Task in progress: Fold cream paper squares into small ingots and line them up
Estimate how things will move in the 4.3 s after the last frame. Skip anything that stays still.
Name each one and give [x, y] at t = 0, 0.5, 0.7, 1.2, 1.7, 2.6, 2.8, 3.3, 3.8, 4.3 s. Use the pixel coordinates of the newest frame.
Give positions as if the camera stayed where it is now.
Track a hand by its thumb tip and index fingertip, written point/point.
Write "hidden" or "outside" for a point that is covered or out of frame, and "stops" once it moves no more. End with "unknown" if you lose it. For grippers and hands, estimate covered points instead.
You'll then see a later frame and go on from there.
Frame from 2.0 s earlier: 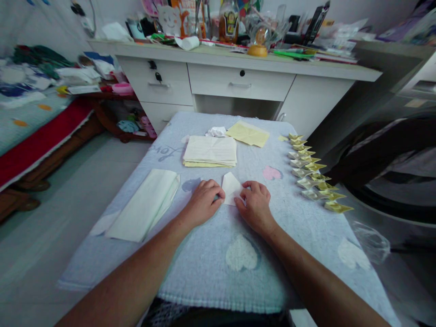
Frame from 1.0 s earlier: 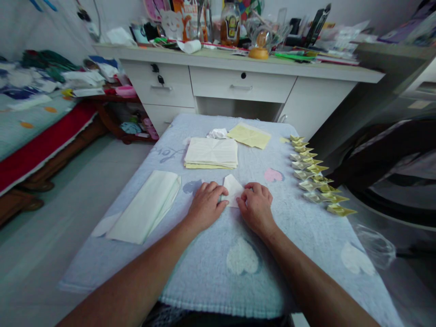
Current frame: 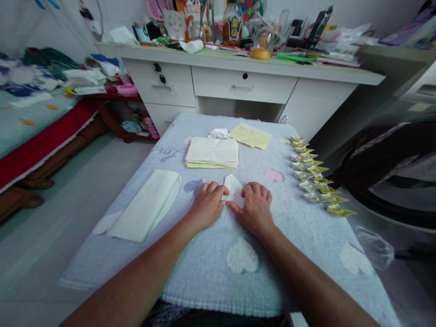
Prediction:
folded cream paper square: [233, 190] [236, 193] [237, 193] [235, 192] [238, 198] [238, 185] [234, 185] [235, 206] [228, 211] [232, 219]
left hand: [222, 202]/[227, 196] [223, 202]/[228, 196] [223, 202]/[228, 196] [221, 201]/[220, 191] [226, 204]/[227, 200] [227, 190]/[221, 200] [224, 188]/[221, 192] [230, 199]/[227, 192] [229, 194]/[224, 196] [234, 201]/[232, 202]
right hand: [229, 200]/[242, 196] [241, 205]/[253, 190] [249, 206]/[255, 189] [242, 203]/[247, 189] [244, 203]/[249, 182] [238, 203]/[241, 187] [241, 204]/[243, 190] [257, 189]/[251, 184] [240, 201]/[244, 213] [239, 200]/[243, 214]

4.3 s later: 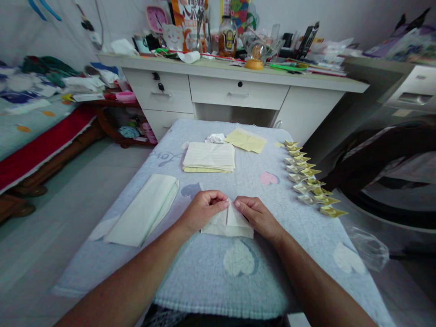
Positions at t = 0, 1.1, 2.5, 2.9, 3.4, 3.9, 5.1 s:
folded cream paper square: [228, 222] [227, 226] [220, 212] [223, 213] stops
left hand: [230, 204]/[229, 205] [232, 208]/[229, 210] [218, 190]/[216, 195] [222, 192]/[221, 197] [223, 198]/[225, 196] [223, 219]/[223, 216] [223, 228]/[222, 216]
right hand: [235, 203]/[239, 217] [233, 207]/[238, 220] [236, 207]/[245, 218] [240, 205]/[241, 202] [229, 226]/[225, 208] [235, 224]/[227, 214] [233, 216]/[228, 215]

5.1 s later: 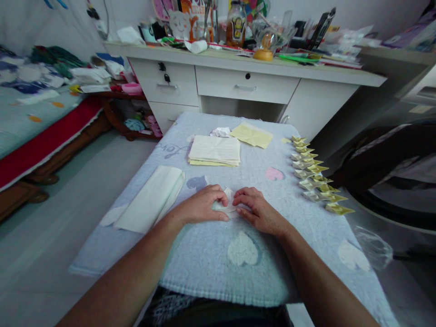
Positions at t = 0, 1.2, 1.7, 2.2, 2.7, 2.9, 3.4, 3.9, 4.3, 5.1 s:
folded cream paper square: [229, 205] [229, 206] [229, 206] [227, 206] [223, 207] [226, 205] [229, 206] [229, 205] [227, 206] [245, 188]
left hand: [228, 220]/[226, 209] [222, 204]/[213, 209] [220, 205]/[212, 208] [214, 205]/[209, 206] [213, 199]/[209, 198] [224, 209]/[217, 202] [217, 208]/[216, 199] [210, 208]/[214, 199] [213, 208]/[217, 198] [240, 199]/[237, 203]
right hand: [237, 210]/[233, 208] [239, 201]/[242, 202] [242, 200]/[247, 203] [241, 205]/[234, 208] [226, 204]/[233, 203] [226, 204]/[234, 202] [243, 201]/[255, 192] [249, 193]/[252, 194] [235, 206]/[242, 200] [239, 196]/[237, 188]

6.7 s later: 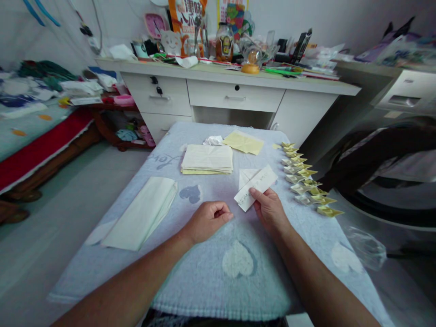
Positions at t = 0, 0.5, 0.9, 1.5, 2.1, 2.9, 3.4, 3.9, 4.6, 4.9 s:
folded cream paper square: [253, 186] [236, 191] [229, 202] [229, 204] [228, 201] stops
left hand: [233, 215]/[227, 221] [227, 207]/[219, 184] [214, 210]/[222, 207] [215, 210]/[217, 211] [214, 203]/[213, 206] [210, 201]/[207, 203] [209, 200]/[207, 203] [208, 201]/[207, 203] [213, 205]/[218, 208] [215, 214]/[229, 206]
right hand: [249, 189]/[248, 185] [248, 203]/[243, 199] [246, 206]/[237, 204] [248, 214]/[244, 211] [244, 205]/[246, 209] [244, 204]/[247, 208] [244, 203]/[248, 209] [244, 204]/[248, 209] [246, 203]/[249, 207] [247, 203]/[250, 206]

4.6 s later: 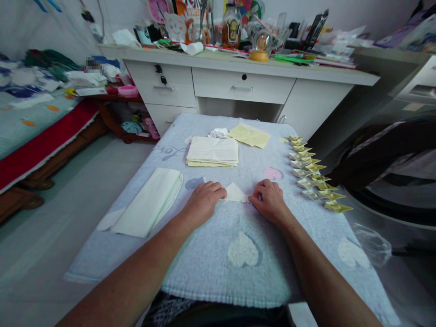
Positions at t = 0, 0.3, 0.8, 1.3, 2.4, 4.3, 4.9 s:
left hand: [218, 197]/[223, 201] [220, 206]/[234, 198] [233, 221]/[235, 199] [227, 225]/[227, 200] [220, 223]/[216, 199] [240, 193]/[233, 176] [237, 213]/[231, 173]
right hand: [251, 197]/[254, 200] [252, 197]/[255, 199] [253, 193]/[248, 192] [241, 207]/[231, 201] [255, 218]/[253, 205] [239, 196]/[240, 193] [237, 197]/[237, 194]

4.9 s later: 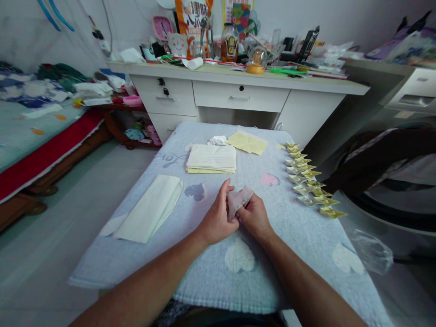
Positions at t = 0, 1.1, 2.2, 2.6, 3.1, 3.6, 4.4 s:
folded cream paper square: [238, 201] [243, 209] [240, 217] [240, 216] [238, 216] [238, 213] [234, 210]
left hand: [234, 218]/[229, 180] [233, 215]/[237, 188] [234, 200]/[236, 208] [233, 200]/[235, 208] [233, 200]/[234, 207] [234, 199]/[236, 206] [230, 199]/[229, 203]
right hand: [235, 203]/[234, 200] [240, 205]/[238, 199] [235, 211]/[237, 208] [235, 210]/[236, 209] [236, 210]/[238, 208] [243, 202]/[236, 202] [236, 204]/[239, 204]

